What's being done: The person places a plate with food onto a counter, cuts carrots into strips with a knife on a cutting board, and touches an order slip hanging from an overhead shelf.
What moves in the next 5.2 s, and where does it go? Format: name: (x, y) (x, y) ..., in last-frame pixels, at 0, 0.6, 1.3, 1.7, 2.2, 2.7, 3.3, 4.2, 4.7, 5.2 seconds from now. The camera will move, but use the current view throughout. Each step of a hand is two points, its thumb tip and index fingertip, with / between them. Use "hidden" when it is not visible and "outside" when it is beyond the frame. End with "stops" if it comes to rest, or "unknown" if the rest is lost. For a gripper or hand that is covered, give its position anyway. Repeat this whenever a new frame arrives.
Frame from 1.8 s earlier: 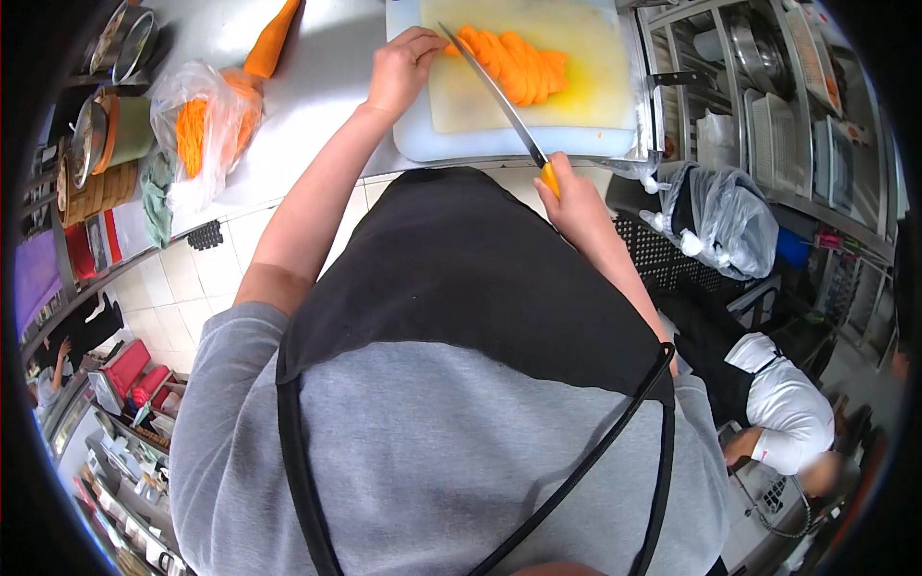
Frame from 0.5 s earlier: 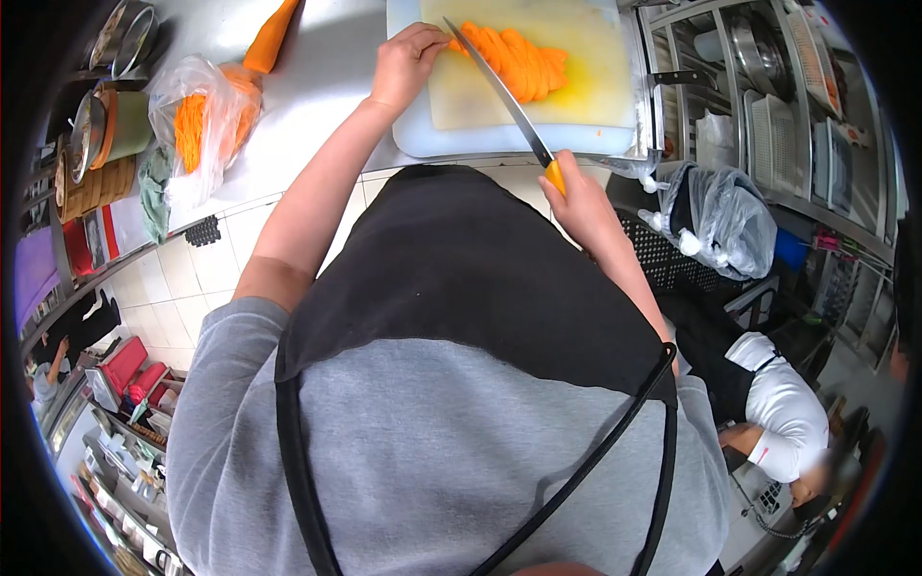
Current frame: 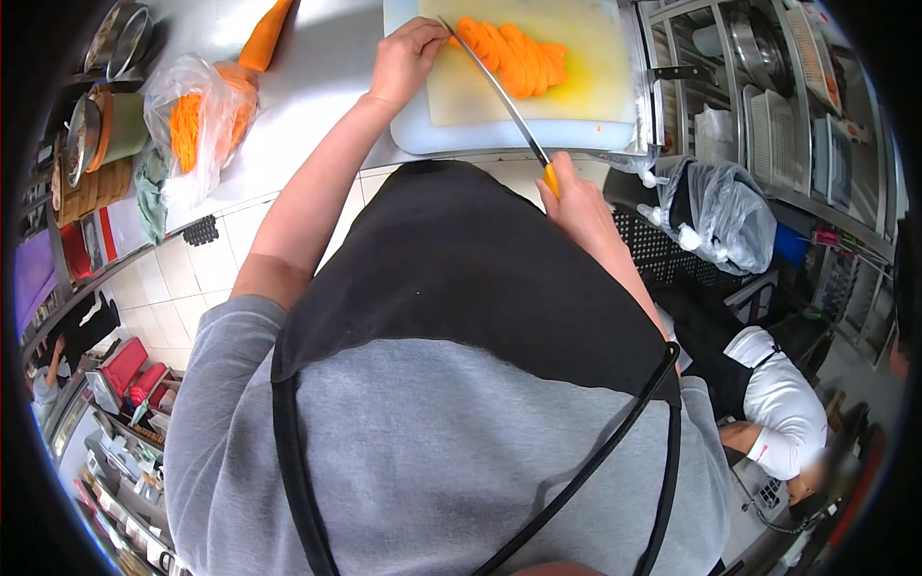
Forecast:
long knife with yellow handle: (517, 118) (519, 130) (708, 167) (741, 180) (753, 181) (746, 145) (615, 96) (613, 100) (615, 93) (625, 90)
small carrot end piece: (451, 40) (451, 39) (517, 19) (550, 12) hidden hidden hidden hidden hidden hidden
left hand: (441, 37)/(447, 32) (451, 43)/(444, 30) (551, 20)/(550, 15) (541, 11)/outside (539, 17)/(537, 7) (697, 105)/(697, 54) (524, 104)/(501, 10) (522, 103)/(528, 14) (546, 97)/(529, 27) (552, 85)/(545, 40)
right hand: (543, 183)/(559, 172) (527, 167)/(541, 161) (684, 213)/(698, 207) (727, 216)/(734, 212) (738, 215)/(744, 210) (733, 187)/(739, 180) (630, 156)/(641, 144) (626, 158)/(638, 147) (628, 150)/(637, 138) (642, 144)/(653, 133)

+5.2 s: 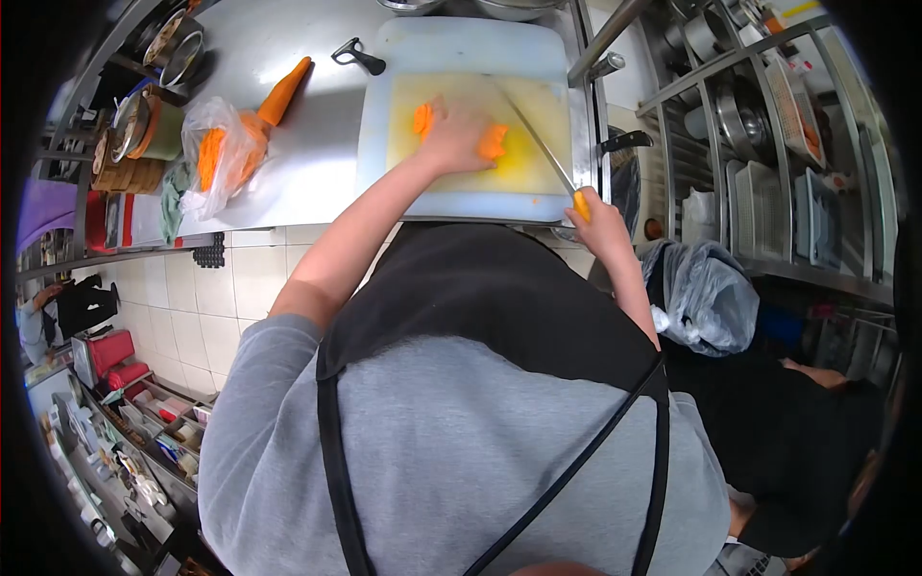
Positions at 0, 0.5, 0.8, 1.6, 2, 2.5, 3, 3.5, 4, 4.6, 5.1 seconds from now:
long knife with yellow handle: (553, 161) (551, 185) (552, 192) (532, 169) (539, 164) (532, 164) (533, 168) (527, 168) (515, 152) (507, 147) (509, 141)
pile of carrot slices: (462, 132) (467, 134) (465, 137) (464, 135) (446, 133) stops
left hand: (488, 160)/(485, 120) (487, 166)/(482, 119) (497, 161)/(490, 120) (488, 157)/(486, 123) (505, 152)/(493, 129) (505, 154)/(500, 130) (499, 158)/(498, 135) (500, 151)/(502, 145) (495, 153)/(502, 147) stops
right hand: (569, 211)/(583, 201) (564, 232)/(578, 220) (569, 244)/(583, 233) (544, 222)/(557, 211) (550, 216)/(562, 203) (545, 216)/(558, 205) (545, 220)/(557, 210) (542, 217)/(559, 208) (525, 192)/(541, 185) (517, 190)/(533, 181) (522, 183)/(538, 173)

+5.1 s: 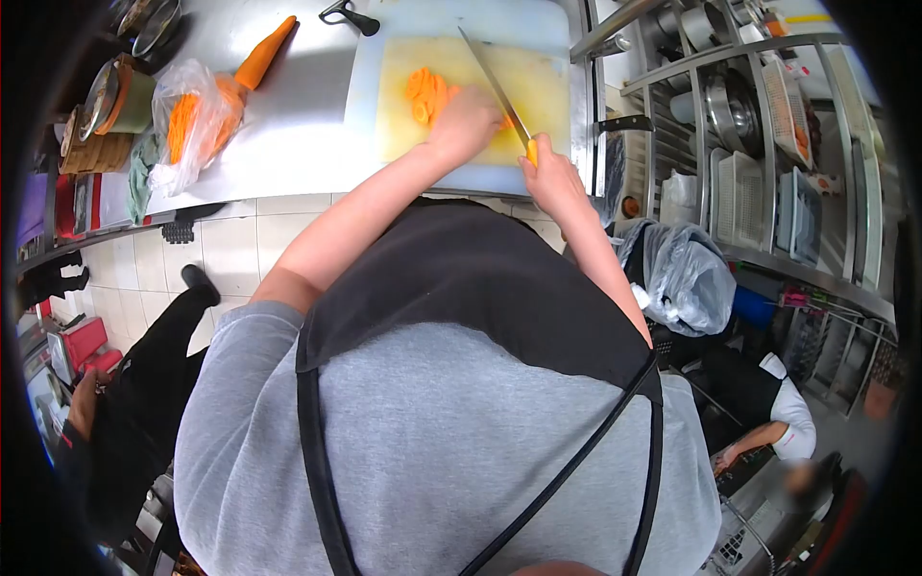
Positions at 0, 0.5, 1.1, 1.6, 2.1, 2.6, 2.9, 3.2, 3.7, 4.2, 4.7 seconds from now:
long knife with yellow handle: (511, 114) (510, 121) (504, 118) (498, 108) (496, 102) (493, 103) (493, 104) (496, 113) (496, 116) (494, 116) (487, 112)
right hand: (523, 157)/(540, 148) (521, 165)/(537, 158) (513, 159)/(528, 152) (510, 149)/(518, 141) (504, 141)/(519, 132) (502, 145)/(516, 134) (505, 146)/(516, 135) (507, 158)/(525, 150) (507, 163)/(524, 155) (506, 165)/(522, 156) (497, 158)/(513, 149)

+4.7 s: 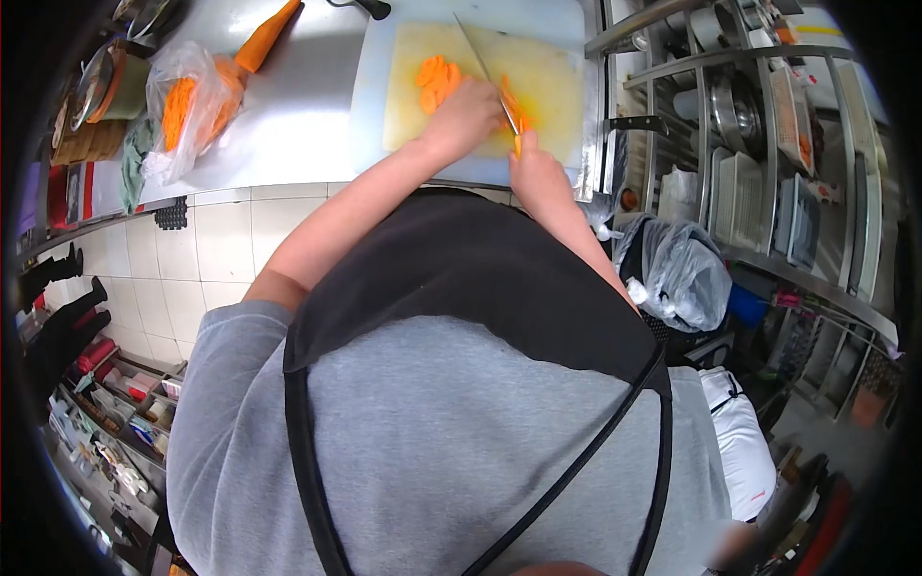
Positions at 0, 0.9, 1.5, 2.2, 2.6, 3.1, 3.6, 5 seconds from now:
long knife with yellow handle: (503, 105) (495, 88) (502, 107) (492, 91) (492, 96) stops
left hand: (495, 121)/(499, 118) (484, 118)/(496, 110) (480, 115)/(490, 107) (486, 117)/(493, 111) (484, 117)/(490, 112) (483, 116)/(486, 110) (470, 100)/(471, 72) (474, 114)/(474, 87)
right hand: (511, 153)/(527, 144) (506, 135)/(521, 126) (510, 157)/(527, 145) (499, 137)/(515, 127) (499, 142)/(515, 131) stops

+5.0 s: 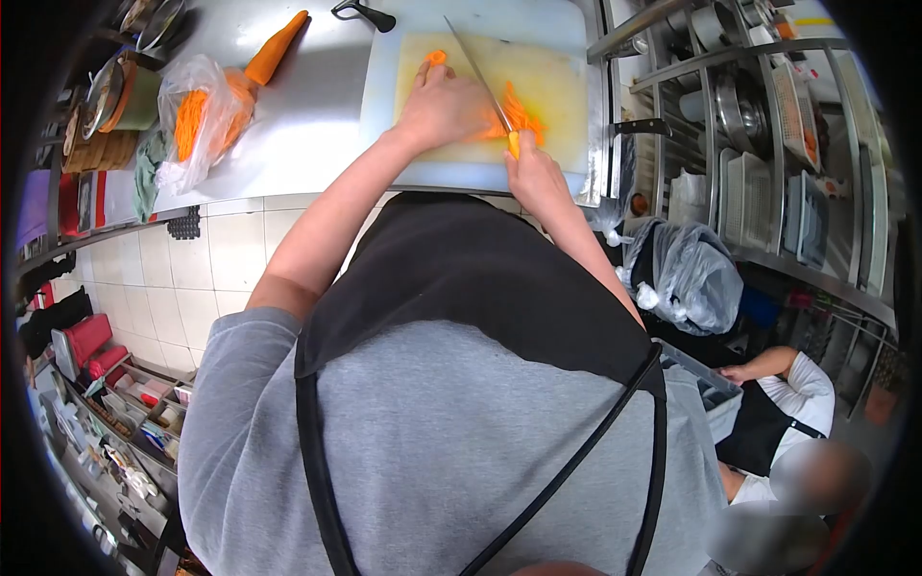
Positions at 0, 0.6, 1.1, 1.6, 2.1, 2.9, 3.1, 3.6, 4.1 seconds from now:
long knife with yellow handle: (497, 107) (502, 117) (501, 126) (497, 122) (491, 114) (486, 110) (489, 111) (486, 107) (492, 120)
pile of carrot slices: (454, 101) (441, 106) (434, 105) (432, 105) stops
left hand: (480, 122)/(479, 96) (481, 122)/(482, 118) (482, 123)/(482, 118) (481, 125)/(482, 118) (485, 125)/(484, 119) (480, 132)/(483, 125) (478, 132)/(481, 126) (473, 130)/(477, 126) (468, 126)/(473, 120)
right hand: (509, 154)/(523, 143) (509, 163)/(527, 157) (512, 179)/(530, 173) (505, 172)/(523, 166) (499, 160)/(516, 153) (494, 155)/(511, 145) (499, 155)/(516, 146) (494, 153)/(510, 144) (503, 169)/(521, 161)

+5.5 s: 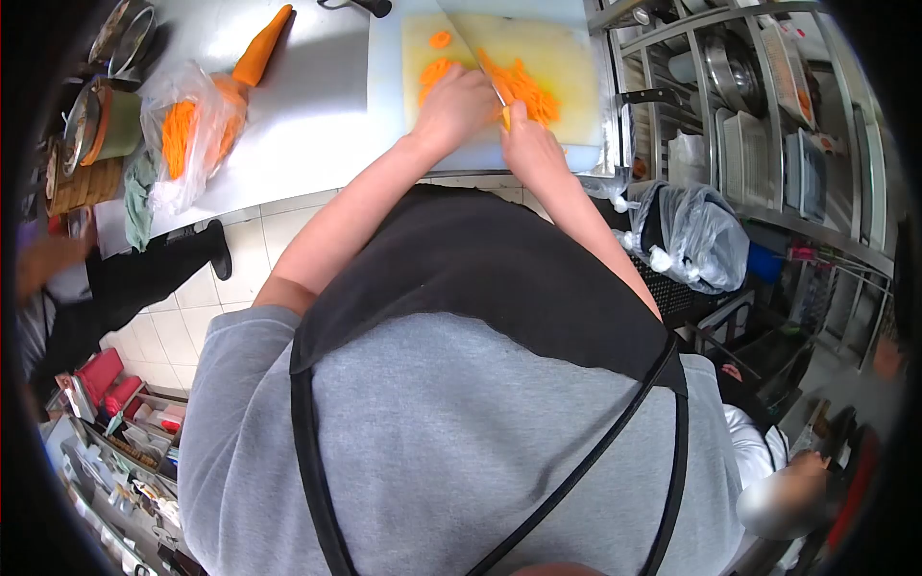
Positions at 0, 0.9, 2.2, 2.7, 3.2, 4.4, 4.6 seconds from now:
long knife with yellow handle: (491, 84) (512, 102) (494, 84) (492, 82) (490, 84) stops
pile of carrot slices: (439, 82) (450, 85) (440, 80) (439, 80) (440, 78) (474, 102) (476, 102)
left hand: (489, 106)/(493, 100) (477, 121)/(492, 103) (489, 110)/(495, 99) (485, 110)/(493, 96) (486, 112)/(493, 97) (468, 100)/(479, 85) (465, 100)/(476, 85)
right hand: (501, 129)/(517, 118) (529, 151)/(543, 142) (507, 130)/(523, 122) (505, 126)/(522, 117) (506, 128)/(515, 121) (502, 140)/(518, 128) (506, 136)/(522, 123)

